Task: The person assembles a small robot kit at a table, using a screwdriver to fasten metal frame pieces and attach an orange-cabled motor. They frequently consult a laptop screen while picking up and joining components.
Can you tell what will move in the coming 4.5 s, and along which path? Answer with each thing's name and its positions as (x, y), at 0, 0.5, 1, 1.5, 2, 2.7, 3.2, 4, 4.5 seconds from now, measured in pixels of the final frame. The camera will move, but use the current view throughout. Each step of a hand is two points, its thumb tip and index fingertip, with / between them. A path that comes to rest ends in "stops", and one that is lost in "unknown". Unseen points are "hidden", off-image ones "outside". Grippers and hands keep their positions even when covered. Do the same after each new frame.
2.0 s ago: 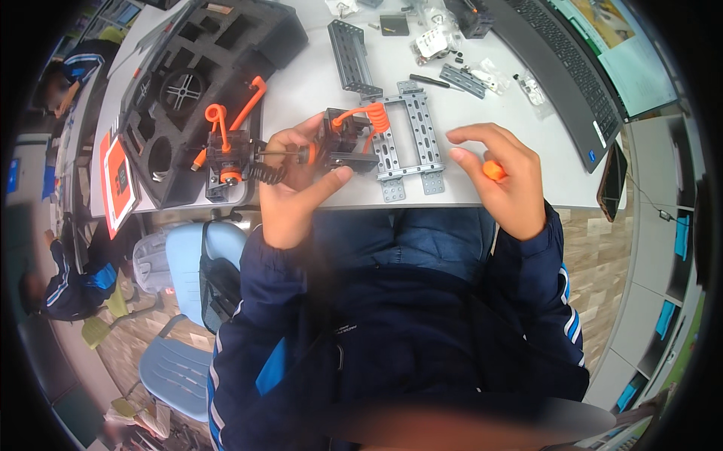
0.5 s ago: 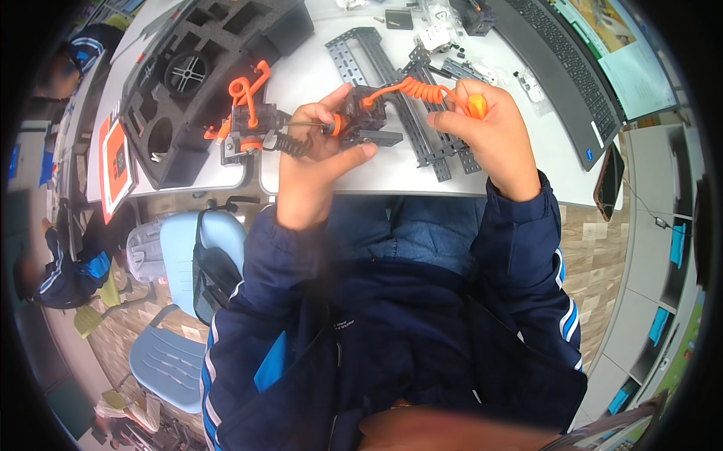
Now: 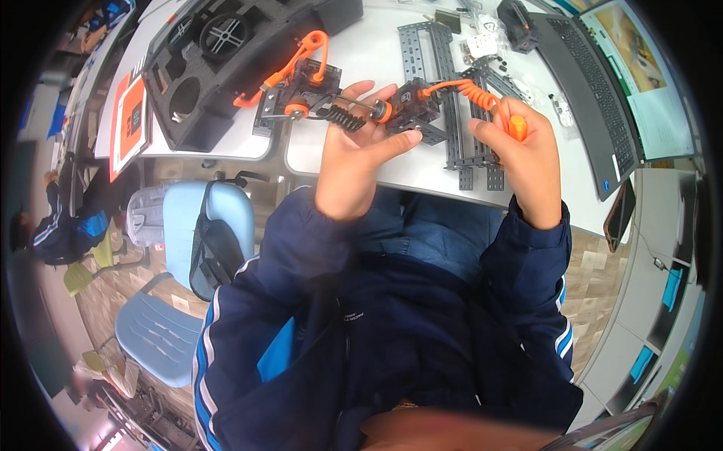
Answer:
motor assembly with orange coiled cables: (348, 104) (351, 108) (357, 127) (342, 161) (335, 170) (333, 166) (330, 166) (331, 152) (329, 150)
gray perforated metal frame: (465, 113) (468, 118) (464, 119) (431, 127) (424, 134) (419, 132) (415, 126) (425, 132) (425, 132)
orange-handled screwdriver: (516, 126) (518, 129) (516, 129) (481, 129) (480, 133) (458, 141) (446, 135) (483, 136) (591, 167)
left hand: (414, 139)/(375, 82) (391, 125)/(374, 93) (399, 140)/(381, 121) (378, 171)/(359, 153) (369, 180)/(353, 157) (372, 175)/(355, 150) (361, 179)/(343, 135) (386, 168)/(354, 135) (363, 171)/(336, 133)
right hand: (474, 126)/(503, 143) (476, 124)/(507, 143) (475, 124)/(502, 137) (445, 133)/(468, 138) (435, 140)/(457, 138) (402, 156)/(424, 133) (392, 147)/(427, 124) (441, 116)/(437, 99) (626, 133)/(613, 132)

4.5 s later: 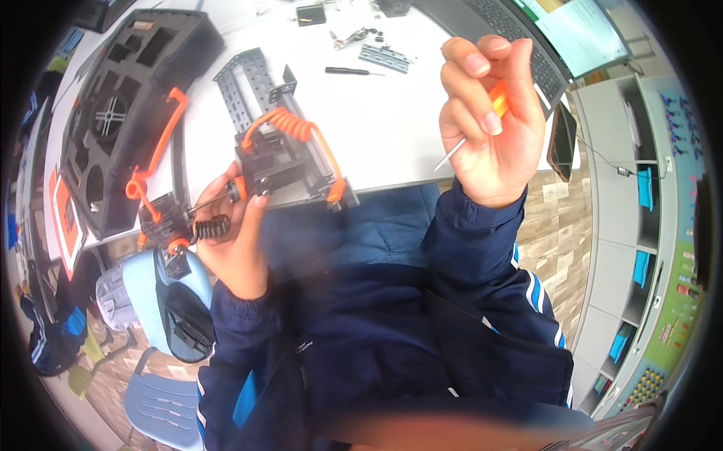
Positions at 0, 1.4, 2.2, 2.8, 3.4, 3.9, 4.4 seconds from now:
orange-handled screwdriver: (495, 105) (467, 118) (443, 127) (387, 132) (424, 39) (434, 117) (434, 114)
right hand: (529, 50)/(505, 53) (427, 143)/(443, 93) (439, 105)/(425, 100) (325, 140)/(309, 120) (391, 8)/(370, 37) (426, 111)/(417, 108) (417, 121)/(416, 108)

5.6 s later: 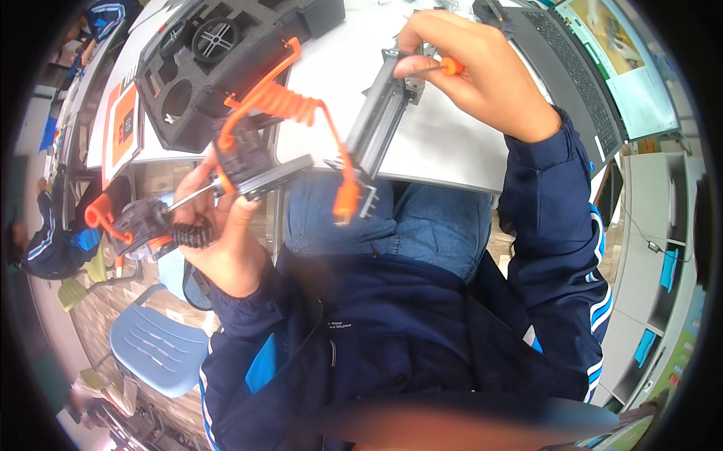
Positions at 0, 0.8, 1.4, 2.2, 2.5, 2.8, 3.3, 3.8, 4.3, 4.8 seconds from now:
motor assembly with orange coiled cables: (209, 189) (219, 167) (470, 44) outside outside outside outside outside outside outside
gray perforated metal frame: (382, 118) (536, 98) (642, 152) hidden hidden hidden hidden outside outside outside
orange-handled screwdriver: (447, 67) (652, 121) (697, 237) hidden hidden hidden hidden hidden hidden outside
left hand: (255, 197)/(200, 164) (279, 234)/(214, 130) (401, 62)/(457, 35) outside outside outside outside outside outside outside
right hand: (404, 69)/(417, 50) (613, 68)/(620, 82) unknown

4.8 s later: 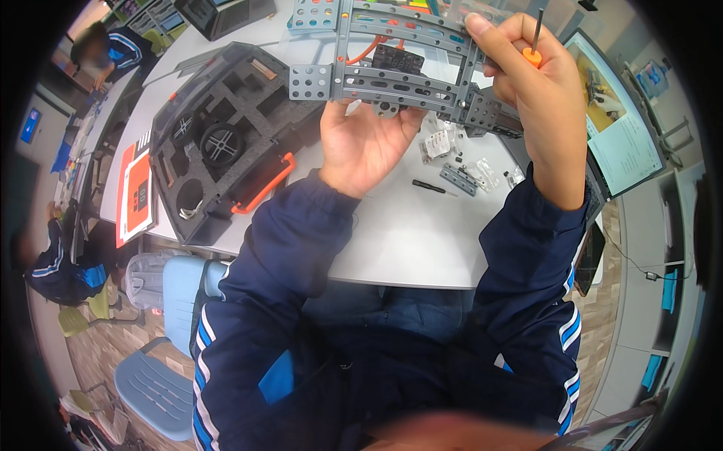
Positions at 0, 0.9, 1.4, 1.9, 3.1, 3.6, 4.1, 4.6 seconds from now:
gray perforated metal frame: (401, 56) (394, 59) (403, 57) (405, 55) (408, 61) (410, 61) (410, 62) (407, 75)
left hand: (338, 80)/(394, 65) (337, 90)/(396, 70) (361, 100)/(394, 64) (334, 92)/(403, 63) (352, 90)/(408, 74) (351, 90)/(409, 74) (368, 97)/(412, 80) (410, 123)/(421, 99)

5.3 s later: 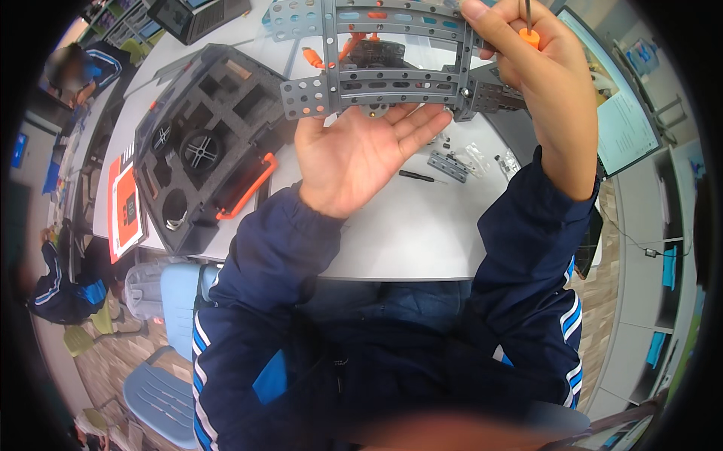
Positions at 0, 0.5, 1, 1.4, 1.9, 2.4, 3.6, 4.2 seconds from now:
motor assembly with orange coiled cables: (373, 54) (365, 63) (372, 95) (372, 102) (375, 107) (352, 101) (327, 103) (304, 80)
gray perforated metal frame: (398, 54) (388, 64) (370, 100) (393, 107) (385, 114) (358, 101) (336, 101) (309, 91)
orange-handled screwdriver: (529, 37) (524, 41) (505, 50) (503, 65) (562, 120) (533, 156) (515, 114) (397, 103)
left hand: (306, 86)/(405, 73) (313, 82)/(390, 68) (324, 92)/(369, 62) (348, 121)/(360, 65) (342, 138)/(378, 74) (321, 127)/(350, 57) (291, 135)/(342, 67) (269, 119)/(311, 39)
right hand: (469, 7)/(485, 27) (459, 12)/(481, 33) (426, 33)/(457, 44) (443, 57)/(471, 68) (530, 72)/(549, 74) (512, 139)/(519, 139) (492, 101)/(498, 99) (393, 108)/(396, 102)

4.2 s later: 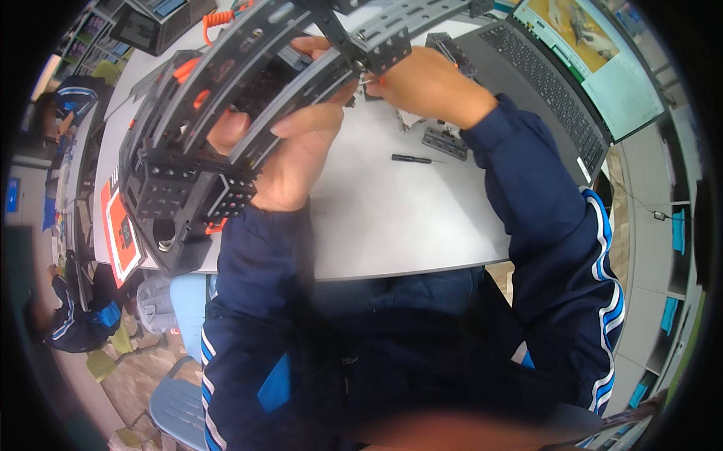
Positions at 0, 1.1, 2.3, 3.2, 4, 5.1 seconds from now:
motor assembly with orange coiled cables: (258, 79) (258, 77) (255, 73) (281, 67) (290, 54) (284, 57)
gray perforated metal frame: (265, 90) (267, 91) (324, 104) (368, 116) (362, 88) (367, 83)
orange-handled screwdriver: (381, 81) (451, 100) (467, 103) (469, 86) (503, 76) (493, 71)
left hand: (223, 133)/(261, 29) (240, 115)/(271, 30) (268, 120)/(334, 57) (262, 110)/(340, 39) (274, 88)/(361, 47) (251, 107)/(340, 51)
right hand: (377, 86)/(380, 80) (421, 94)/(427, 81) (370, 104)/(466, 39) (394, 96)/(397, 29) (412, 77)/(481, 65) (410, 80)/(455, 52)

